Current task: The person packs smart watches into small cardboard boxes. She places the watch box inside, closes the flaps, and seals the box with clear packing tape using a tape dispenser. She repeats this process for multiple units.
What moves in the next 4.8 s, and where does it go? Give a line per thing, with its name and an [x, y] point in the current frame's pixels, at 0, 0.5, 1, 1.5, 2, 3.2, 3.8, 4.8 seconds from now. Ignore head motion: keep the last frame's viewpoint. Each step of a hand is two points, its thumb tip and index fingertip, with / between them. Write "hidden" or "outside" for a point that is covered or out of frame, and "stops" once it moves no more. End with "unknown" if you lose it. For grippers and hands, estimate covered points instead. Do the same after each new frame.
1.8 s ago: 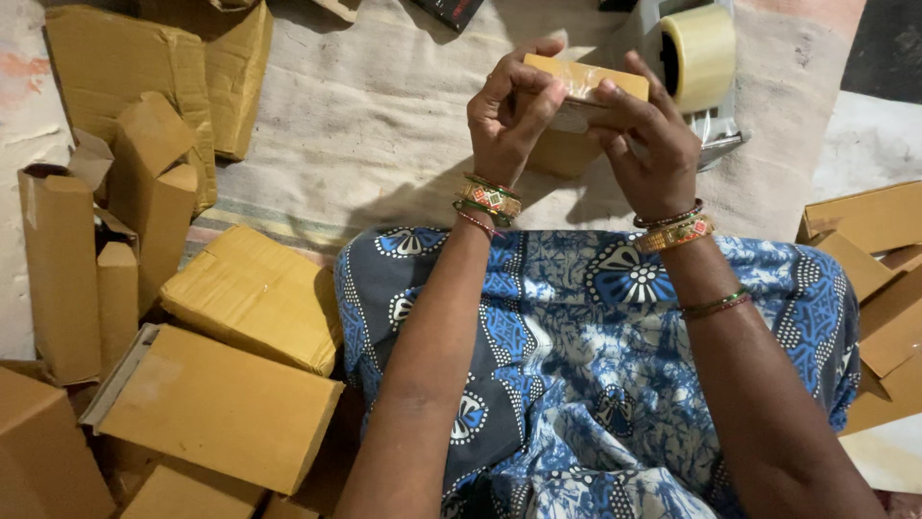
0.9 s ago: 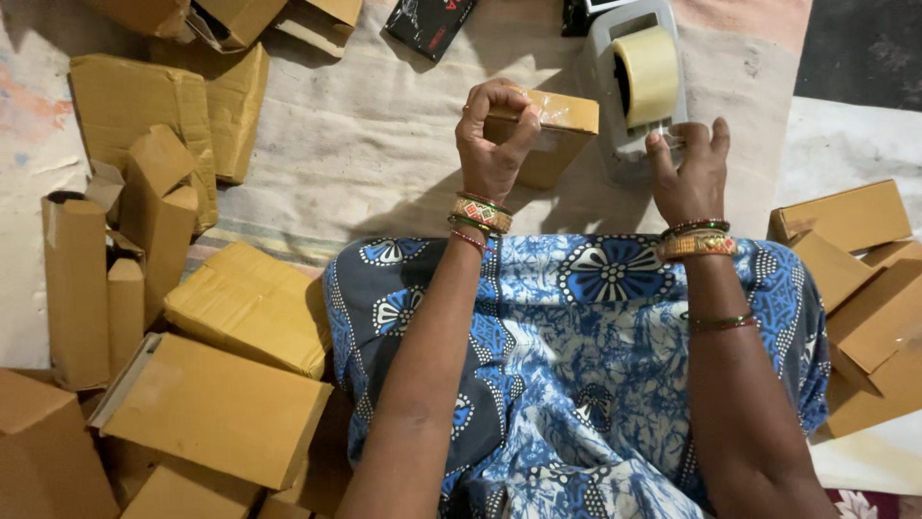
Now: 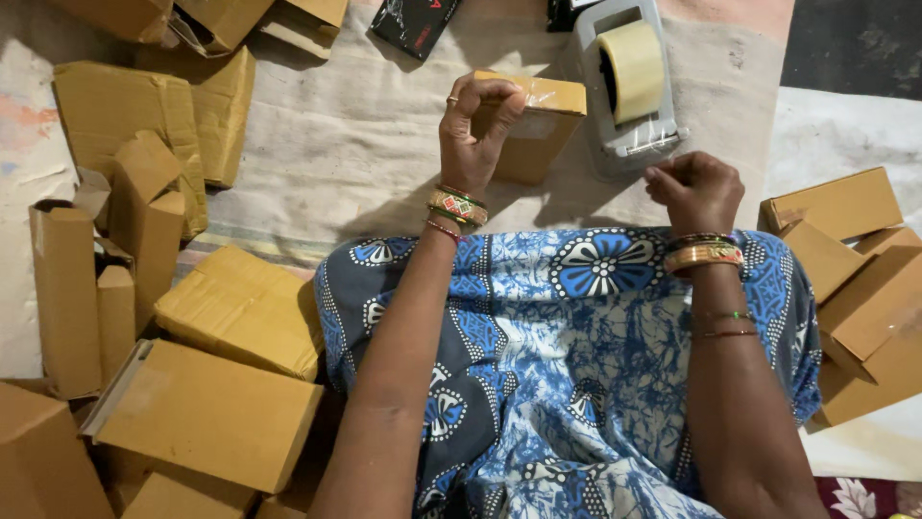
small taped brown cardboard box: [536, 125] [525, 118] [499, 120] [505, 120] [509, 128] [495, 133] [468, 148] [468, 107]
strip of clear tape: [648, 161] [605, 125] [502, 85] [525, 82] [529, 93] hidden hidden hidden
left hand: [520, 100]/[510, 91] [523, 105]/[501, 69] [510, 109]/[487, 71] [505, 104]/[491, 71] [514, 110]/[494, 94] [453, 106]/[419, 80] [404, 127]/[415, 150] [338, 116]/[345, 112]
right hand: [657, 172]/[663, 174] [626, 122]/[641, 114] [513, 88]/[529, 88] [530, 113]/[537, 56] [530, 114]/[532, 83] [510, 94]/[510, 75] [534, 142]/[539, 105] [569, 82]/[562, 72]

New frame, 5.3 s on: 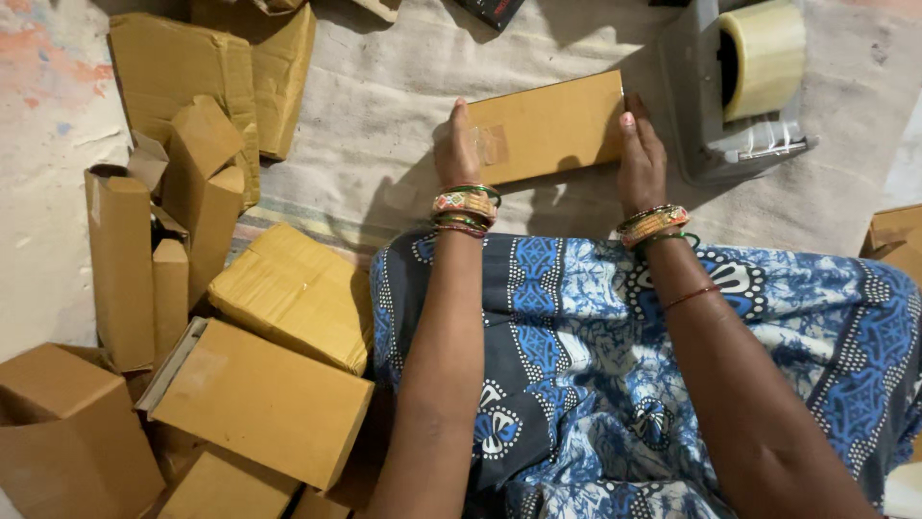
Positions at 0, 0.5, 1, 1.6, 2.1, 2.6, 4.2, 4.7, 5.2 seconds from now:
small taped brown cardboard box: [546, 128] [542, 124] [544, 126] [553, 99] [560, 119] [557, 125] outside stops
left hand: [455, 99]/[476, 117] [453, 97]/[475, 121] [432, 99]/[453, 132] [396, 88]/[435, 84] [446, 85]/[469, 104] [470, 79]/[484, 115] [470, 121]/[486, 119] [408, 97]/[422, 89] [410, 101]/[424, 94]
right hand: [628, 117]/[623, 103] [577, 134]/[627, 91] [495, 153]/[518, 91] [709, 32]/[680, 25] [487, 164]/[519, 98] [568, 131]/[632, 79] unknown

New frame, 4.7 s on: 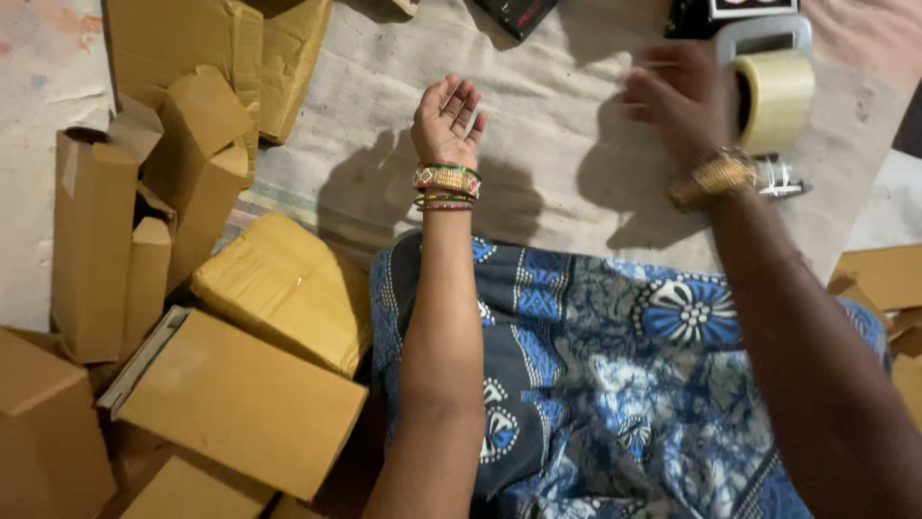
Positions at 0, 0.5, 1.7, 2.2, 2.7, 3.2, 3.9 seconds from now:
black smart watch box (lid): [517, 14] hidden [632, 156] [639, 133] [628, 133] [648, 111] [633, 141]
white tray with smart watch: hidden hidden hidden hidden [603, 138] [582, 140] [543, 81]
left hand: [438, 84]/[451, 78] [438, 89]/[451, 83] [588, 179]/[578, 160] [602, 143]/[608, 140] [591, 140]/[593, 141] [562, 128]/[556, 132] [505, 61]/[488, 33]

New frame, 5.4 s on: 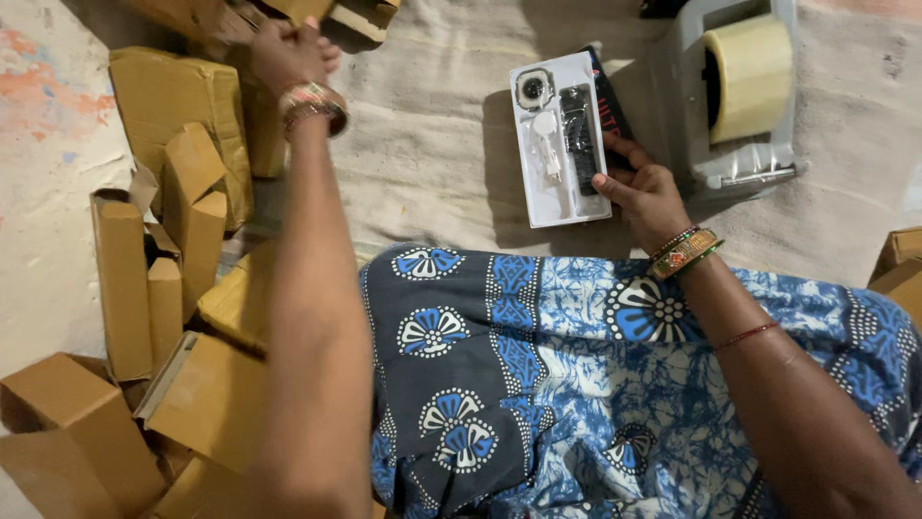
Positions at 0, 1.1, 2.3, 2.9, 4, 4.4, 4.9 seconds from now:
black smart watch box (lid): [611, 104] [611, 104] [596, 99] [522, 123] [510, 134] [508, 127] [608, 101]
white tray with smart watch: [559, 140] [568, 160] [501, 132] [493, 145] hidden hidden hidden
small brown cardboard box with torn flap: [295, 9] [432, 107] stops
left hand: [309, 20]/[309, 32] [506, 131]/[561, 119] [433, 124]/[490, 88] [461, 128]/[513, 93] [452, 129]/[526, 103] [482, 109]/[516, 91] [473, 146]/[491, 165]
right hand: [594, 181]/[600, 141] [622, 185]/[608, 149] [609, 176]/[612, 122] [548, 208]/[550, 149] [528, 228]/[527, 167] [554, 194]/[583, 124] [650, 157]/[682, 124]

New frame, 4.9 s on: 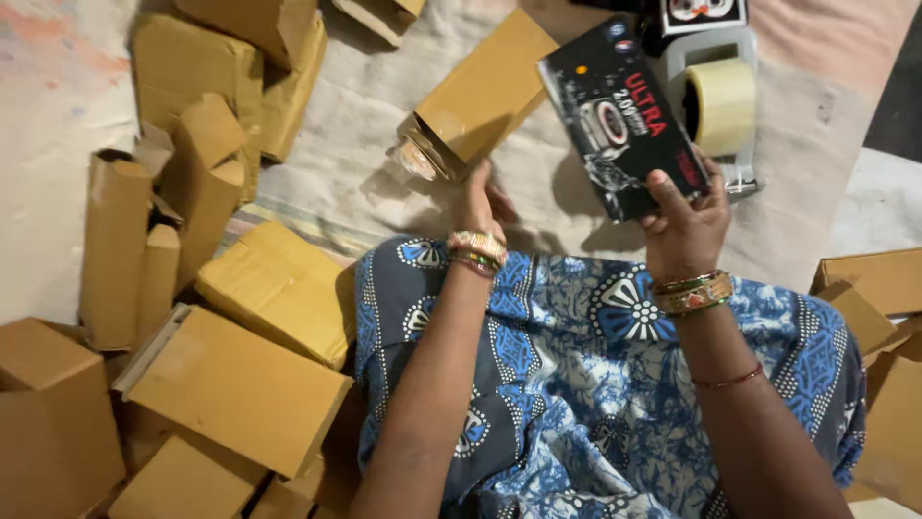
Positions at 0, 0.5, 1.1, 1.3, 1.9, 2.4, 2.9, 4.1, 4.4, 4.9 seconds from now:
black smart watch box (lid): [622, 118] [700, 132] [820, 107] [799, 106] [712, 102] [658, 98] [519, 117] hidden hidden [521, 127]
small brown cardboard box with torn flap: [480, 92] [493, 107] [528, 209] [544, 207] [569, 232] [571, 225] [499, 216] [427, 188] [417, 168] [420, 165]
left hand: [479, 149]/[493, 169] [449, 157]/[457, 166] [466, 101]/[458, 87] [488, 99]/[500, 77] [566, 122]/[576, 70] [543, 125]/[577, 76] [442, 111]/[477, 78] [482, 136]/[479, 94] [468, 110]/[465, 76] [493, 94]/[476, 74]
right hand: [656, 173]/[683, 147] [749, 201]/[782, 169] [897, 188]/outside [885, 184]/outside [836, 119]/[855, 80] [729, 100]/[739, 58] [600, 99]/[611, 59] [530, 109]/[527, 73] [539, 99]/[528, 60] [526, 75]/[530, 68]

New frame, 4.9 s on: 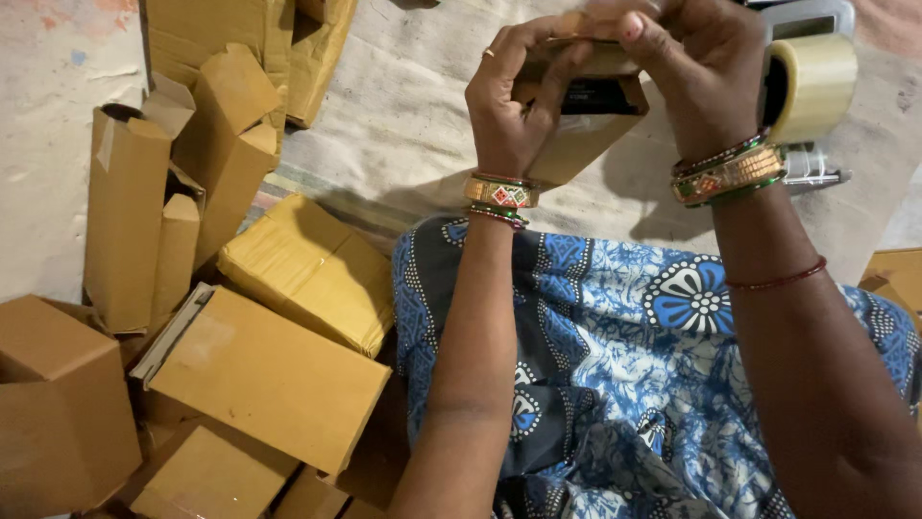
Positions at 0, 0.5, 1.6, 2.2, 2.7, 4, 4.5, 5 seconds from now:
black smart watch box (lid): [594, 97] [612, 96] [611, 96] [604, 113] [597, 97] [590, 95] [589, 91] [572, 96]
left hand: [582, 54]/[563, 29] [587, 74]/[569, 74] [606, 63]/[598, 40] [609, 67]/[598, 53] [592, 69]/[583, 32] [586, 68]/[568, 53] [581, 64]/[563, 48] [537, 98]/[548, 51]
right hand: [628, 33]/[627, 27] [621, 16]/[634, 20] [628, 1]/[630, 26] [615, 11]/[624, 22] outside/[706, 12] outside unknown

